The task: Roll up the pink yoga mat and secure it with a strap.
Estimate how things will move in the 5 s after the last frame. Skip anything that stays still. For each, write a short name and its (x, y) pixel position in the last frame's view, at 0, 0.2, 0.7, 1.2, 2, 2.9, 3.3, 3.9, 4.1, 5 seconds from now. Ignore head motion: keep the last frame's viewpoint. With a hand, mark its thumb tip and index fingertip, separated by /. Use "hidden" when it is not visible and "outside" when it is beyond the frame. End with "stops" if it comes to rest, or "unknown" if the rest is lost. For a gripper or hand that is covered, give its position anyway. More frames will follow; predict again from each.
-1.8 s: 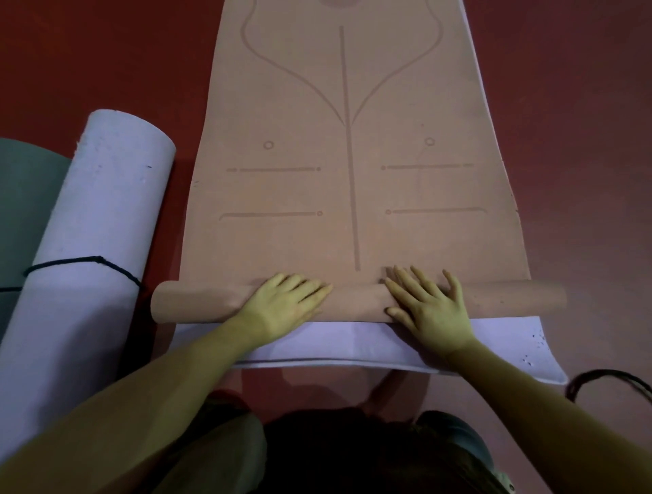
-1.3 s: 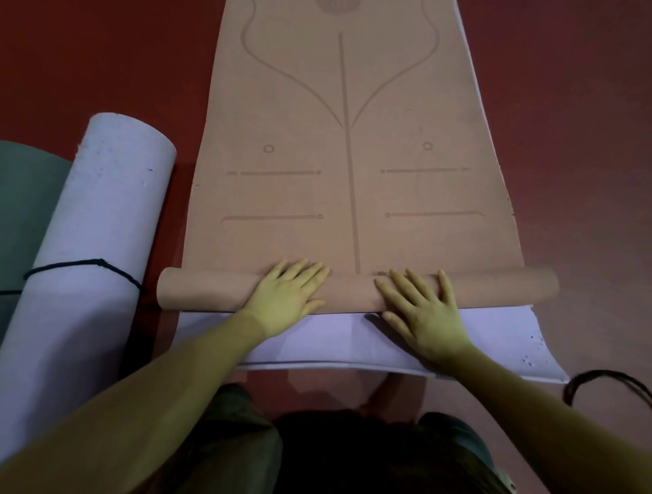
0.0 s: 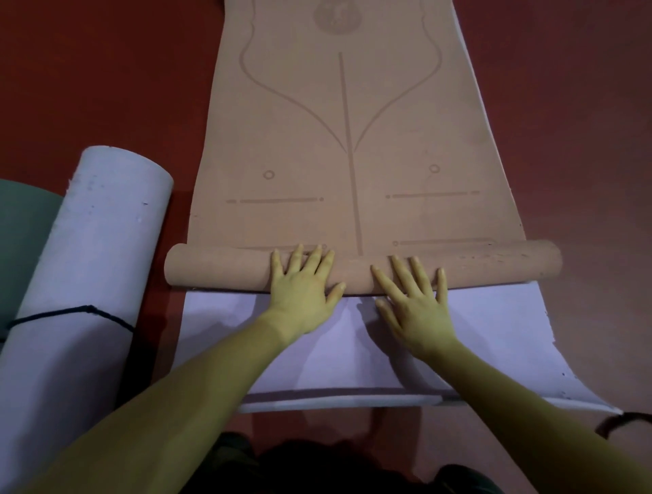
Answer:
pink yoga mat: (352, 171) (352, 156) (352, 143) (348, 131) (348, 129) (361, 186) (359, 175) (357, 158) (357, 146) (354, 120)
left hand: (341, 279)/(331, 244) (340, 275)/(339, 240) (340, 236)/(339, 211) (331, 247)/(322, 212) (316, 255)/(321, 219) (337, 326)/(338, 289) (331, 302)/(326, 275) (338, 264)/(330, 229) (341, 256)/(333, 218) (336, 222)/(337, 171)
right hand: (380, 297)/(378, 268) (371, 272)/(373, 248) (383, 271)/(380, 243) (367, 231)/(370, 200) (384, 236)/(385, 220) (406, 329)/(402, 293) (398, 302)/(398, 273) (400, 288)/(396, 259) (391, 252)/(392, 223) (381, 226)/(386, 173)

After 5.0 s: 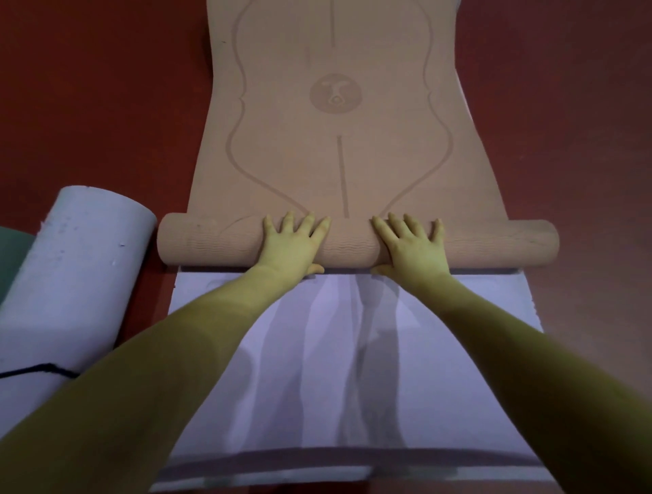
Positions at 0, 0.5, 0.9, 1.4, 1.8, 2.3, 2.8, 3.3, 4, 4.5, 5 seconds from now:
pink yoga mat: (342, 158) (346, 186) (346, 220) (345, 215) (344, 201) (342, 179) (343, 158) (345, 160) (351, 227) (349, 211) (348, 192)
left hand: (324, 262)/(326, 209) (312, 338)/(317, 283) (323, 381)/(325, 328) (320, 336)/(318, 296) (322, 303)/(315, 273) (341, 273)/(336, 232) (338, 256)/(340, 199) (334, 274)/(341, 225) (333, 377)/(340, 324) (338, 324)/(330, 282) (343, 273)/(339, 235)
right hand: (373, 267)/(376, 211) (388, 332)/(392, 280) (384, 382)/(393, 331) (376, 346)/(380, 304) (376, 342)/(378, 302) (369, 282)/(376, 248) (375, 273)/(378, 215) (382, 277)/(381, 231) (386, 384)/(386, 329) (378, 331)/(380, 294) (390, 322)/(388, 285)

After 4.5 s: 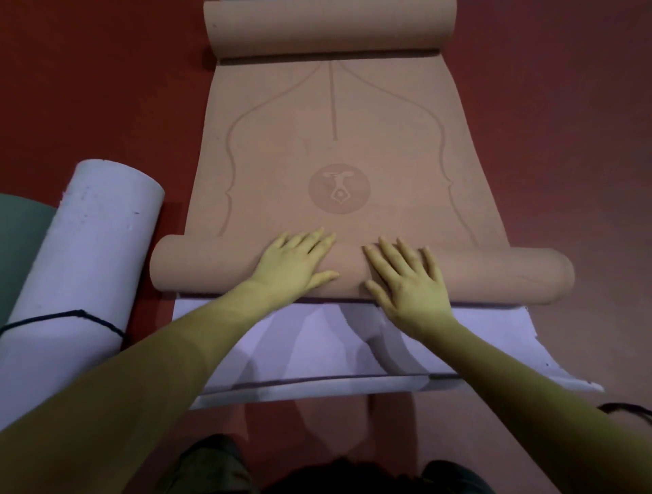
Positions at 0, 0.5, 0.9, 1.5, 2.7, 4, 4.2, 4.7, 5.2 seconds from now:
pink yoga mat: (340, 173) (339, 156) (340, 138) (339, 126) (341, 211) (340, 171) (341, 165) (340, 150) (343, 176)
left hand: (334, 273)/(326, 240) (337, 230)/(332, 198) (333, 236)/(333, 176) (331, 218)/(334, 160) (319, 357)/(328, 291) (340, 263)/(334, 206) (341, 247)/(336, 180) (331, 224)/(333, 160) (339, 256)/(340, 196)
right hand: (369, 277)/(371, 248) (379, 270)/(377, 240) (372, 237)/(378, 201) (376, 237)/(375, 174) (389, 363)/(385, 291) (373, 256)/(379, 215) (374, 251)/(381, 215) (370, 228)/(373, 163) (393, 280)/(393, 220)

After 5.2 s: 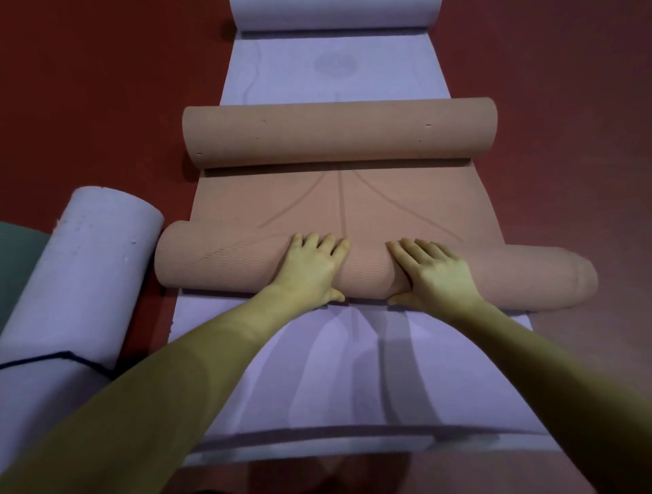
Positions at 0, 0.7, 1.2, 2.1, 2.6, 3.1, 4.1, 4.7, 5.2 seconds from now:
pink yoga mat: (349, 209) (357, 271) (360, 254) (359, 220) (359, 243) (362, 304) (355, 258) (355, 239) (356, 241)
left hand: (343, 292)/(346, 229) (352, 371)/(355, 295) (346, 321)/(333, 288) (334, 282)/(344, 205) (326, 322)/(332, 254) (349, 381)/(336, 314) (346, 235)/(326, 211) (344, 219)/(326, 189) (339, 293)/(344, 218)
right hand: (399, 319)/(400, 255) (414, 396)/(409, 319) (393, 312)/(400, 278) (383, 288)/(386, 211) (399, 322)/(399, 254) (409, 397)/(405, 315) (370, 276)/(387, 261) (360, 252)/(377, 234) (379, 301)/(372, 225)

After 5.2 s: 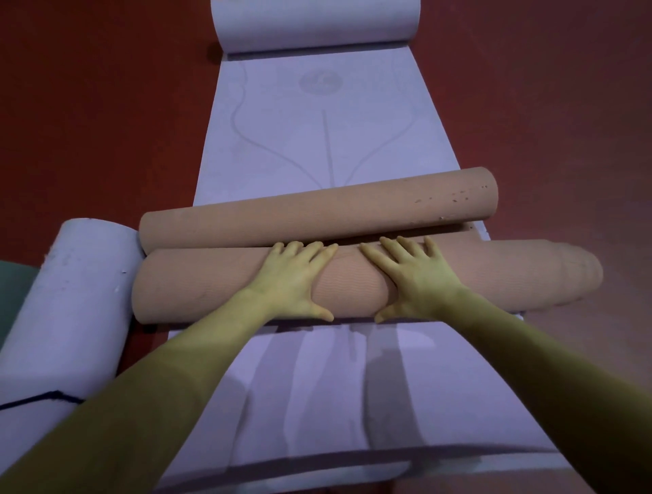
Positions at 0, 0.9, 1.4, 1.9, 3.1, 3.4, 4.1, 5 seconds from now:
pink yoga mat: (348, 260) (358, 343) (356, 326) (353, 289) (344, 274) (346, 263) (356, 299) (369, 337)
left hand: (334, 313)/(335, 237) (352, 413)/(341, 336) (344, 296)/(322, 260) (336, 254)/(317, 223) (314, 238)/(287, 213) (320, 238)/(305, 209) (325, 360)/(327, 280) (343, 292)/(323, 264)
right hand: (375, 319)/(364, 242) (402, 422)/(385, 336) (383, 356)/(398, 325) (363, 275)/(383, 244) (345, 322)/(366, 268) (343, 289)/(353, 237) (387, 356)/(379, 281) (372, 364)/(383, 326)

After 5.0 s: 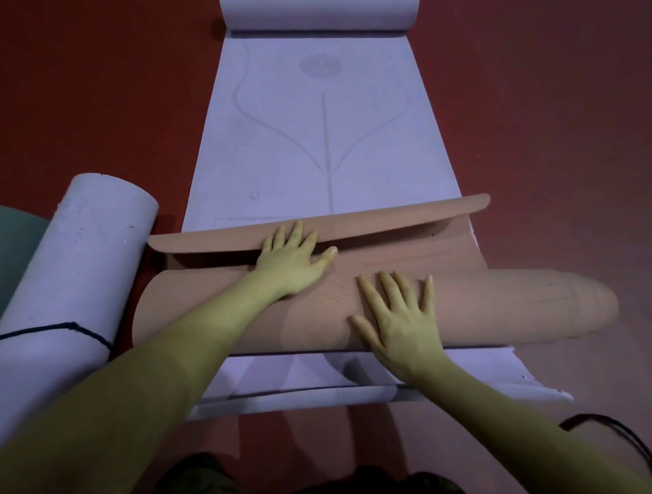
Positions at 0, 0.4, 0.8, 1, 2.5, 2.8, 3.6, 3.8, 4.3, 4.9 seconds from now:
pink yoga mat: (354, 290) (351, 268) (356, 254) (357, 253) (352, 231) (351, 271) (346, 283) (342, 283) (329, 296) (343, 303)
left hand: (333, 250)/(315, 228) (327, 227)/(312, 203) (335, 238)/(322, 216) (337, 238)/(323, 216) (328, 257)/(331, 191) (322, 300)/(329, 227) (351, 320)/(371, 235) (354, 318)/(374, 235) (382, 310)/(379, 246) (516, 315)/(498, 258)
right hand: (355, 309)/(367, 282) (347, 257)/(358, 216) (350, 212)/(358, 187) (354, 216)/(362, 202) (377, 266)/(381, 204) (370, 310)/(376, 240) (412, 332)/(423, 254) (420, 335)/(422, 256) (414, 324)/(426, 259) (564, 360)/(578, 345)

